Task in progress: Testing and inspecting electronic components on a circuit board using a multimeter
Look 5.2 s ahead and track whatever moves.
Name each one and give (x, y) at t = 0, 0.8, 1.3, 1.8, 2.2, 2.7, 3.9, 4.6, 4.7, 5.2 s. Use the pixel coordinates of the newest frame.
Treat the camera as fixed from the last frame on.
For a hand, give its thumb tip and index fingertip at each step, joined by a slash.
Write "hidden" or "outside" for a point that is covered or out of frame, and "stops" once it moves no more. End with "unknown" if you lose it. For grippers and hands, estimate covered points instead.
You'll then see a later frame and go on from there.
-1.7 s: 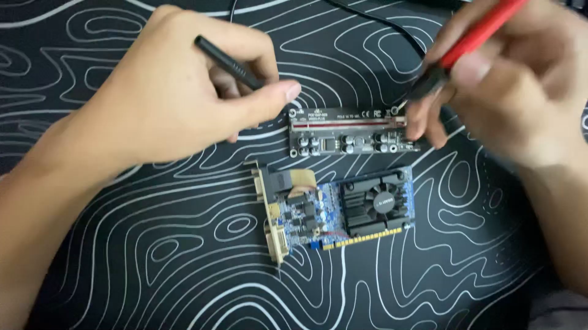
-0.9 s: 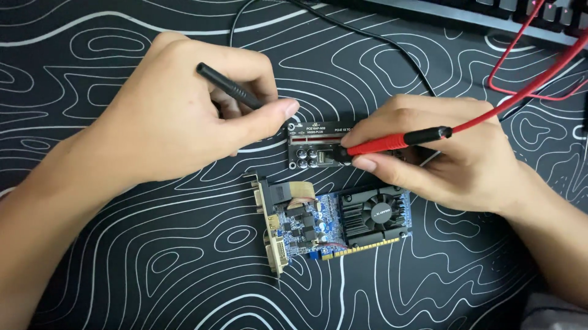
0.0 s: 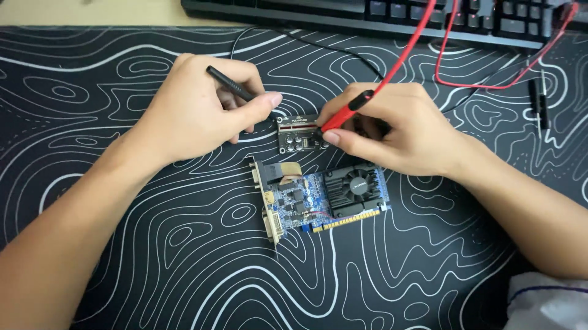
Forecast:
red multimeter probe: (342, 116) (338, 106) (338, 104) (336, 105) (342, 104) (342, 105) (340, 108) (345, 100) (347, 102) (484, 68)
right hand: (327, 135)/(324, 131) (324, 130)/(323, 125) (324, 129)/(324, 124) (324, 130)/(325, 125) (327, 126)/(326, 121) (327, 129)/(329, 124) (325, 131)/(328, 129) (330, 125)/(330, 116) (330, 125)/(329, 116) (482, 84)/(474, 62)

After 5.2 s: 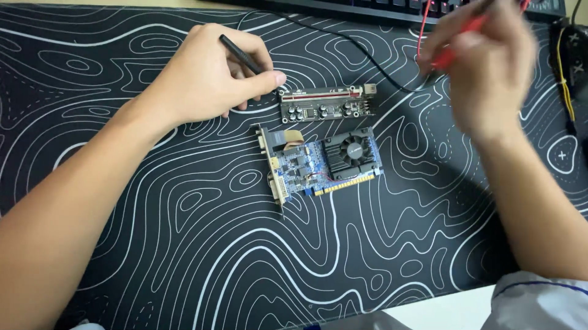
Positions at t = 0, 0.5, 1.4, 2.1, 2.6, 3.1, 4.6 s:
red multimeter probe: (455, 44) hidden hidden (574, 32) (418, 70) (384, 65) (391, 74)
black multimeter probe: (246, 60) (244, 62) (246, 62) (248, 61) (248, 59) (246, 68) (250, 74)
black computer mouse: (577, 57) (585, 56) outside outside outside stops
left hand: (285, 78)/(268, 90) (282, 81)/(268, 93) (284, 79)/(271, 91) (284, 78)/(273, 90) (272, 80)/(271, 81) (273, 83)/(272, 83) (279, 92)/(280, 90)
right hand: (454, 58)/(446, 39) (571, 56)/outside (577, 63)/outside (559, 47)/(551, 60) (396, 87)/(398, 69) (374, 71)/(368, 64) (377, 82)/(367, 73)

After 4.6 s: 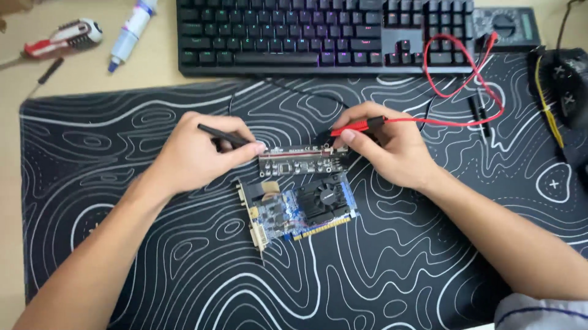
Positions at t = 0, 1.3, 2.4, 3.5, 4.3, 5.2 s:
red multimeter probe: (355, 127) (363, 119) (350, 147) (345, 151) stops
left hand: (255, 150)/(256, 147) (246, 140)/(252, 148) (253, 142)/(255, 149) (255, 143)/(257, 149) (248, 141)/(254, 147) (248, 141)/(255, 147)
right hand: (342, 135)/(333, 128) (349, 131)/(348, 123) (333, 152)/(330, 148) (334, 158)/(329, 148) (337, 155)/(332, 146) (326, 155)/(320, 148)

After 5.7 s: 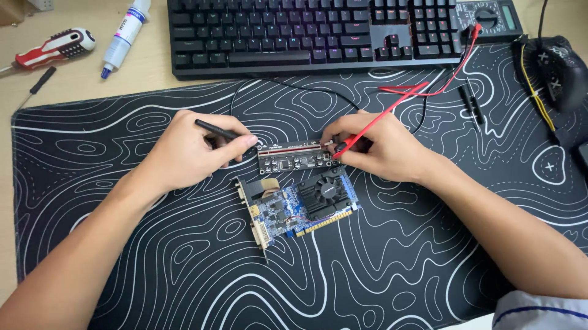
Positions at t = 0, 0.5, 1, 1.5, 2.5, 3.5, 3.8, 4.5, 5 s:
red multimeter probe: (344, 145) (383, 98) (369, 112) (369, 115) (368, 115) (363, 112) (360, 111) stops
left hand: (245, 138)/(252, 146) (253, 140)/(253, 148) (253, 140)/(253, 149) (255, 146)/(254, 149) (255, 148)/(255, 149) (253, 147)/(255, 147) (254, 147)/(254, 148) (253, 147)/(255, 148) (247, 147)/(256, 143)
right hand: (331, 149)/(325, 141) (379, 83)/(349, 99) (359, 103)/(348, 119) (349, 114)/(350, 120) (343, 126)/(352, 126) (340, 123)/(348, 129) (339, 126)/(346, 129) (339, 125)/(345, 129) (340, 126)/(339, 125)

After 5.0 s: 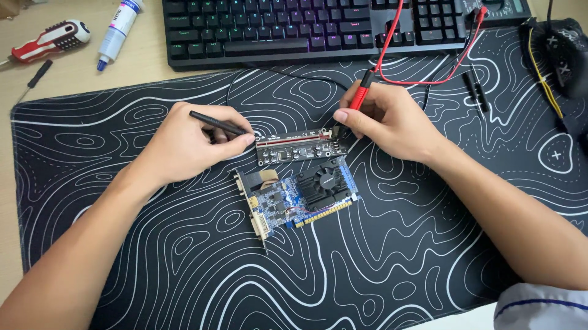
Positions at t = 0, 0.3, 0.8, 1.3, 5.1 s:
left hand: (245, 138)/(254, 134) (244, 138)/(253, 133) (244, 138)/(252, 134) (244, 138)/(252, 134) outside

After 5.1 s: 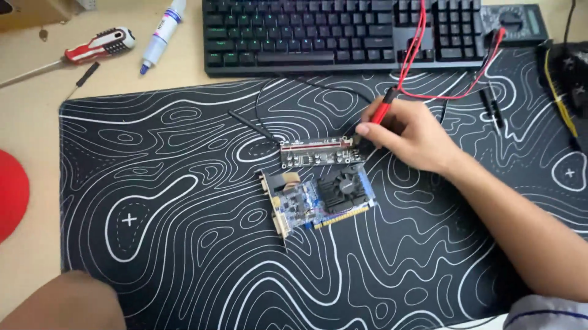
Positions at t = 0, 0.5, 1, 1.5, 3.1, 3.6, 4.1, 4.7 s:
red multimeter probe: (379, 114) (378, 114) (379, 116) (378, 116) (424, 168) (459, 231) (502, 313) (381, 118)
left hand: (81, 142)/(52, 134) (179, 94)/(160, 83) (269, 129)/(261, 129) (275, 137)/(271, 139) (279, 143)/(275, 144) stops
right hand: (361, 130)/(360, 129) (360, 128)/(364, 131) (359, 130)/(367, 133) (359, 128)/(369, 135) (420, 175)/(418, 213) unknown

